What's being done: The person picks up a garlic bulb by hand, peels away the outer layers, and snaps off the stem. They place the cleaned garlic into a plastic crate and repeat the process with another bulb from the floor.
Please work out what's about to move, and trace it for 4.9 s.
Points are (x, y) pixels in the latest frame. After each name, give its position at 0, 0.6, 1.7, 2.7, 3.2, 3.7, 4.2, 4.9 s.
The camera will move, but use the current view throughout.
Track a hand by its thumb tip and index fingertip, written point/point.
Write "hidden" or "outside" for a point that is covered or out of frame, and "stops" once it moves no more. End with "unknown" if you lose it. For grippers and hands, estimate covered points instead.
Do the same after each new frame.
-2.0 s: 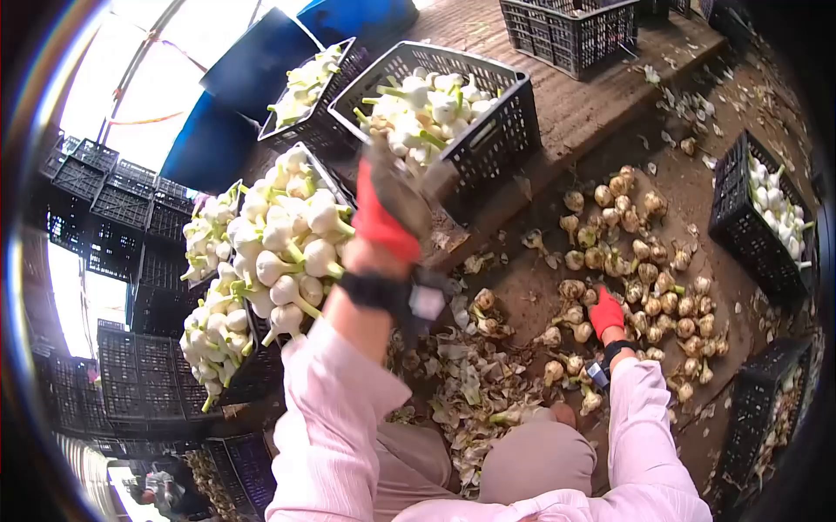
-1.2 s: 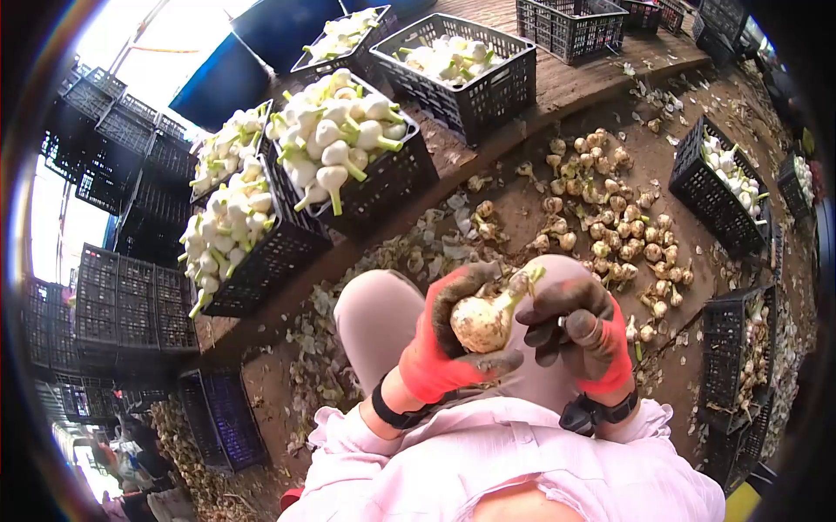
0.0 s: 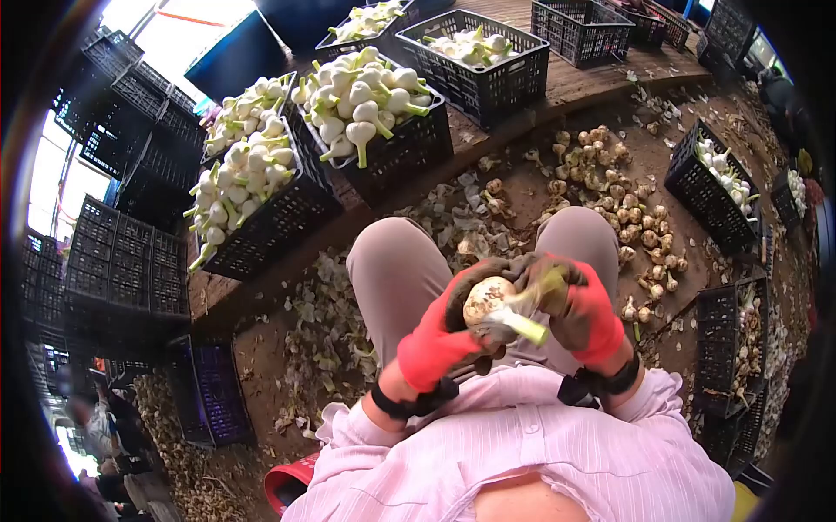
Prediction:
garlic bulb with green stem: (490, 303) (438, 287) (452, 281) (495, 124) hidden hidden hidden hidden
garlic bulb with green stem: hidden hidden hidden hidden (592, 196) (580, 199) (530, 278) (504, 291)
left hand: (498, 339)/(495, 266) (388, 260)/(451, 233) (437, 263)/(458, 240) (484, 105)/(494, 117) (579, 124)/(567, 111) (582, 242)/(573, 159) (554, 306)/(531, 241) (489, 270)/(517, 258)
right hand: (540, 293)/(523, 285) (527, 274)/(514, 257) (496, 268)/(484, 244) (602, 264)/(608, 259) (605, 200)/(605, 200) (604, 187)/(586, 193) (571, 274)/(554, 268) (549, 286)/(539, 261)

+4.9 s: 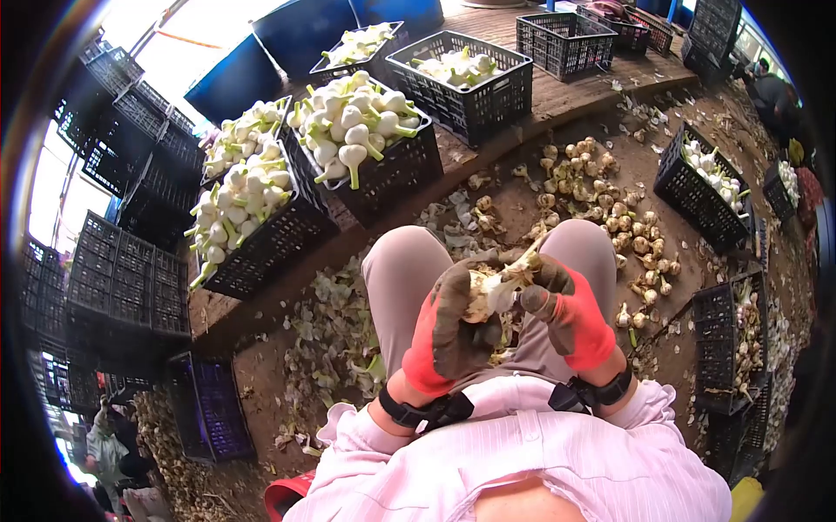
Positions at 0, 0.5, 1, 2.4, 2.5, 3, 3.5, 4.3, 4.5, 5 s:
garlic bulb with green stem: (482, 295) (488, 301) (479, 276) (441, 299) (442, 298) (436, 281) (452, 241) (464, 49) hidden hidden
garlic bulb with green stem: hidden hidden hidden hidden hidden hidden hidden hidden (604, 228) (515, 159)
left hand: (464, 274)/(493, 263) (483, 305)/(487, 273) (473, 297)/(466, 255) (420, 281)/(445, 263) (425, 282)/(441, 267) (428, 281)/(438, 239) (430, 211)/(449, 201) (454, 38)/(466, 54) (540, 103)/(536, 92) (520, 191)/(513, 123)
right hand: (526, 289)/(516, 266) (509, 290)/(508, 271) (511, 287)/(513, 263) (477, 280)/(474, 280) (472, 288)/(471, 283) (468, 279)/(465, 265) (495, 246)/(488, 225) (595, 244)/(600, 238) (600, 233)/(603, 230) (553, 169)/(553, 150)

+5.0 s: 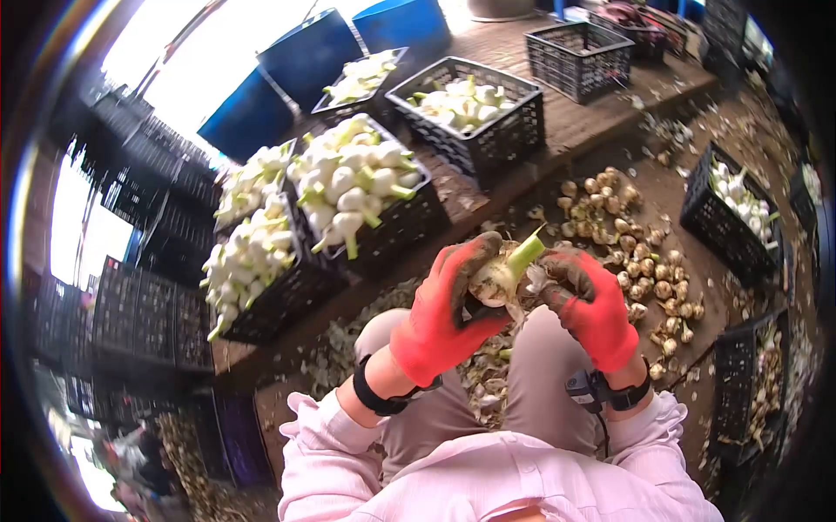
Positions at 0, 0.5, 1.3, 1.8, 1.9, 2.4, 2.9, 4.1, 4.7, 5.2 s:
garlic bulb with green stem: (494, 282) (413, 430) (411, 429) (406, 409) (424, 406) (424, 406) (416, 423) (421, 372) (462, 199) hidden
left hand: (498, 318)/(489, 242) (417, 460)/(420, 387) (398, 450)/(402, 394) (419, 428)/(406, 378) (442, 427)/(411, 383) (438, 440)/(412, 374) (369, 411)/(437, 371) (428, 363)/(432, 301) (446, 174)/(471, 180) (511, 142)/(511, 143)
right hand: (542, 289)/(545, 260) (455, 438)/(440, 424) (461, 420)/(449, 413) (470, 398)/(477, 360) (447, 426)/(446, 380) (450, 416)/(451, 405) (460, 409)/(462, 389) (500, 348)/(494, 347) (564, 273)/(557, 255) (563, 255)/(562, 239)

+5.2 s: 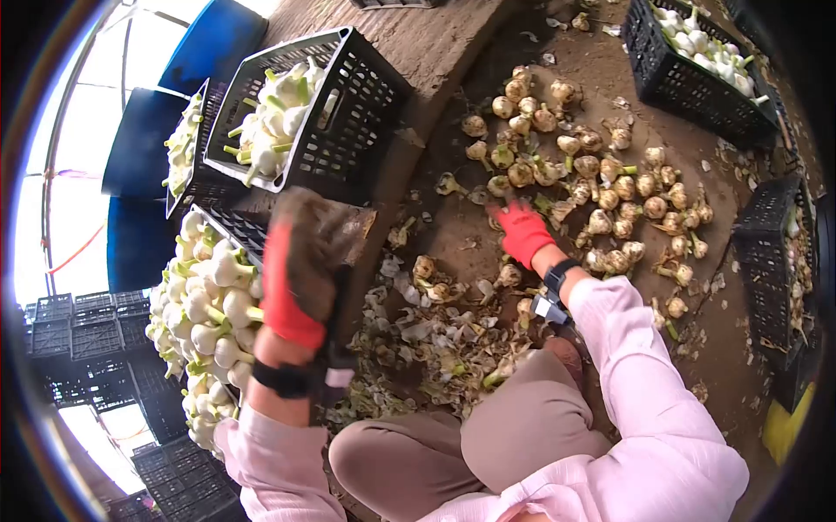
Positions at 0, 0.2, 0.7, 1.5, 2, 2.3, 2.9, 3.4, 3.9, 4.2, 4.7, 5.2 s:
large garlic bulb with green stem: (501, 216) (502, 214) outside outside outside outside outside outside outside outside outside outside
left hand: (300, 207)/(312, 189) (364, 274)/(346, 236) outside outside outside outside outside outside outside outside outside outside
right hand: (506, 233)/(496, 211) (500, 213)/(496, 198) outside outside outside outside outside outside outside outside outside outside

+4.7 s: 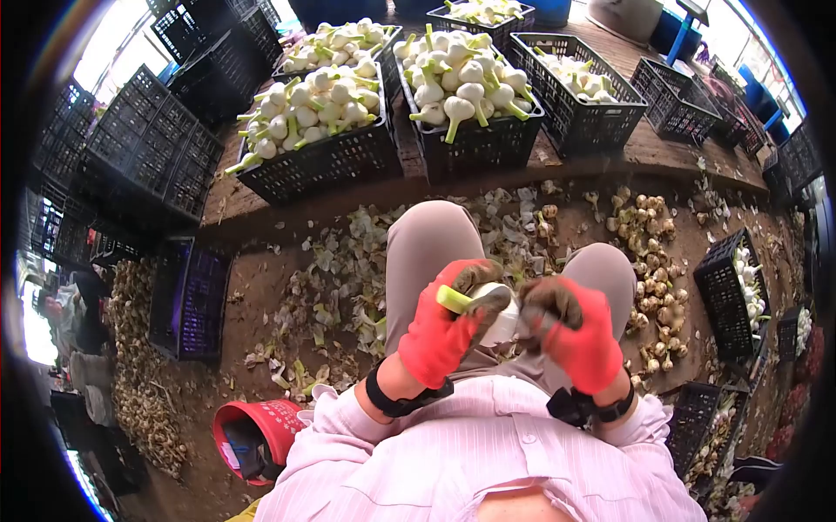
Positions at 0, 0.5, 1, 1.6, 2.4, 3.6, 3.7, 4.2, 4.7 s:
large garlic bulb with green stem: (498, 313) (488, 300) (500, 302) (514, 299) (514, 208) (498, 38) hidden hidden hidden
left hand: (485, 298)/(492, 271) (475, 289)/(499, 261) (493, 283)/(500, 256) (512, 302)/(522, 261) (480, 165)/(531, 181) (486, 47)/(497, 43) (491, 44)/(500, 42) (570, 99)/(588, 90) (590, 179)/(594, 158)
right hand: (531, 312)/(531, 307) (535, 309)/(530, 286) (544, 313)/(531, 282) (541, 305)/(535, 284) (595, 294)/(582, 296) (629, 299)/(631, 289) (628, 294)/(630, 286) (639, 279)/(644, 276) (644, 225)/(644, 228)

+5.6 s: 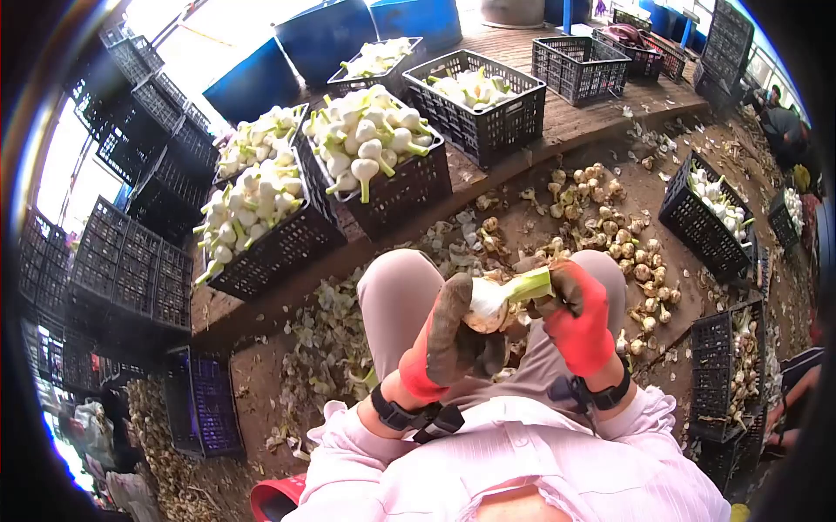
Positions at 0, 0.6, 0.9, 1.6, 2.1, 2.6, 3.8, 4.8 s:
garlic bulb with green stem: (485, 304) (461, 337) (461, 332) (463, 308) (454, 310) (418, 325) (424, 350) (420, 355)
left hand: (463, 295)/(501, 290) (453, 341)/(465, 303) (439, 315)/(472, 303) (475, 317)/(476, 288) (414, 282)/(469, 275) (366, 293)/(445, 268) (438, 365)/(425, 297) (420, 365)/(430, 324)
right hand: (534, 294)/(537, 272) (502, 329)/(492, 320) (503, 328)/(490, 315) (511, 316)/(501, 294) (518, 309)/(495, 293) (510, 305)/(503, 285) (448, 335)/(440, 326) (440, 349)/(429, 336)

